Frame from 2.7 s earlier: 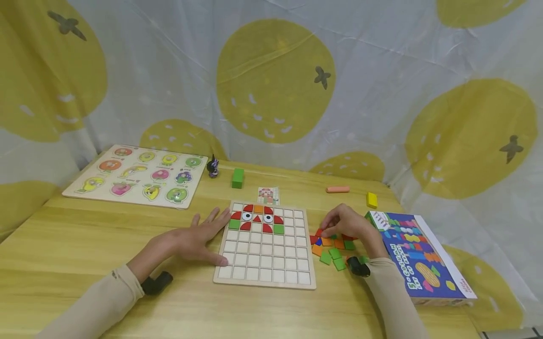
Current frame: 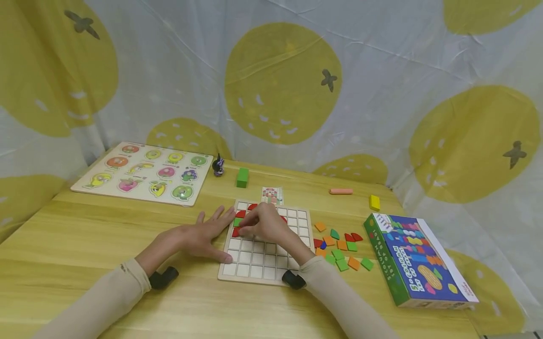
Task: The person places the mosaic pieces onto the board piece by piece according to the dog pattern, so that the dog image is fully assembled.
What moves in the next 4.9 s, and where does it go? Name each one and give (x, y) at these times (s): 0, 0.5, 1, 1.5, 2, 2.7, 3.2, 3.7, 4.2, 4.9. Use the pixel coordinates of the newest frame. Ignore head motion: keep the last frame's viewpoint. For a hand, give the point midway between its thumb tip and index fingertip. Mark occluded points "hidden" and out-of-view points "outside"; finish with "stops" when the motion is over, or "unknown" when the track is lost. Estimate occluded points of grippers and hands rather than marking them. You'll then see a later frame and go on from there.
red quarter-circle tile: (317, 243) (317, 243) (317, 243) (317, 243) (317, 241) (319, 241) (314, 233) (262, 235) (250, 232) (248, 232)
right hand: (233, 231) (234, 232) (270, 228) (313, 233) (311, 243) (312, 245) (306, 235) (260, 234) (245, 232) (244, 237)

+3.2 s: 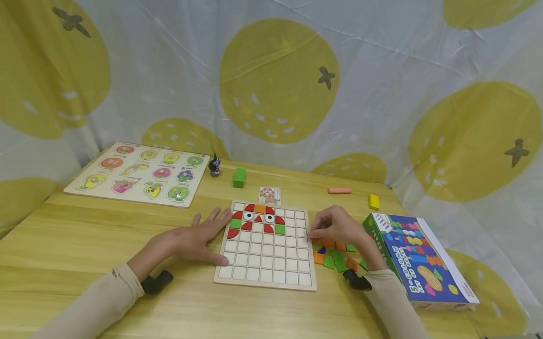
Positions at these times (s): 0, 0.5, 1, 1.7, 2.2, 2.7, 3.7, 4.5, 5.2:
red quarter-circle tile: (311, 234) (258, 237) (246, 234) stops
orange square tile: (315, 234) (315, 234) (315, 234) (315, 234) (315, 234) (315, 234) (317, 233) (317, 233) (278, 233)
right hand: (303, 236) (256, 236) (241, 233) (240, 238) (239, 238) (243, 237) (312, 234) (312, 234) (275, 230)

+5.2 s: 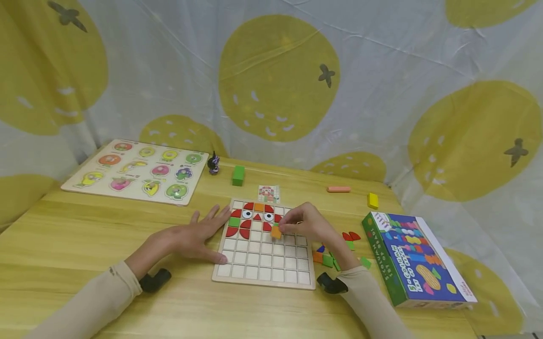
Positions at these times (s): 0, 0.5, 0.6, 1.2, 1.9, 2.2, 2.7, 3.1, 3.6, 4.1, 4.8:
orange square tile: (277, 232) (256, 235) stops
red quarter-circle tile: (346, 236) (346, 236) (346, 236) (346, 236) (346, 236) (347, 237) (342, 235) (339, 232) (336, 221) (338, 221) (332, 210)
red quarter-circle tile: (354, 236) (354, 236) (354, 236) (354, 236) (354, 236) (349, 234) (339, 227) (332, 219) stops
blue semicircle tile: (322, 249) (322, 249) (322, 249) (322, 249) (322, 249) (322, 249) (320, 245) (309, 201) stops
orange square tile: (317, 257) (317, 257) (317, 257) (317, 257) (317, 257) (317, 257) (316, 253) (312, 210) stops
teal quarter-circle tile: (329, 233) (329, 233) (329, 233) (329, 233) (329, 233) (329, 233) (329, 232) (324, 215) stops
green square tile: (340, 264) (340, 264) (340, 264) (340, 264) (340, 264) (340, 264) (340, 264) (341, 264) (323, 252) stops
green square tile: (350, 245) (350, 245) (350, 245) (350, 245) (350, 245) (350, 245) (350, 246) (349, 246) (345, 234) stops
right hand: (274, 229) (252, 232) (252, 232) (260, 229) (326, 226) (334, 229) (317, 252) (340, 262) (332, 225) (336, 220) (323, 210)

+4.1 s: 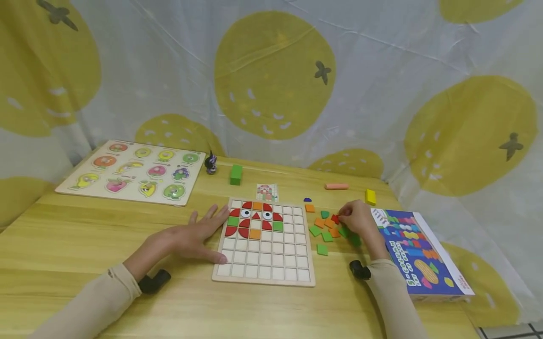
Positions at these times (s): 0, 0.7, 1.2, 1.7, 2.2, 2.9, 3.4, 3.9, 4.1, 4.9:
red quarter-circle tile: (336, 218) (331, 207) (276, 232) (266, 234) stops
right hand: (334, 217) (322, 208) (272, 228) (263, 231) (263, 231) (293, 221) (322, 216) (322, 214) (321, 215) (313, 215)

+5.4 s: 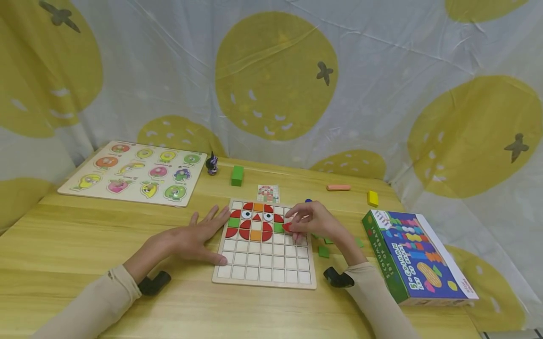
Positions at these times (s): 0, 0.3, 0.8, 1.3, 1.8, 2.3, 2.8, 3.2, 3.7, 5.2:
red quarter-circle tile: (288, 228) (281, 235) stops
right hand: (283, 226) (276, 234) (275, 236) (276, 235) (275, 239) (273, 230) (289, 218) (313, 214) (318, 214) (318, 214)

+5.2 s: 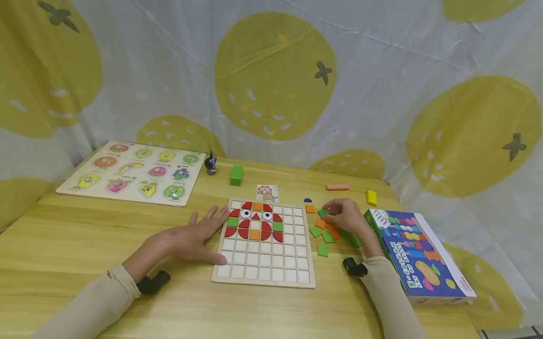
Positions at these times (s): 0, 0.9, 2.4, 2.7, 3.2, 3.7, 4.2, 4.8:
green square tile: (316, 231) (315, 230) (253, 245) stops
right hand: (317, 213) (310, 233) (249, 245) (249, 248) (251, 247) (302, 220) (316, 225) (317, 223)

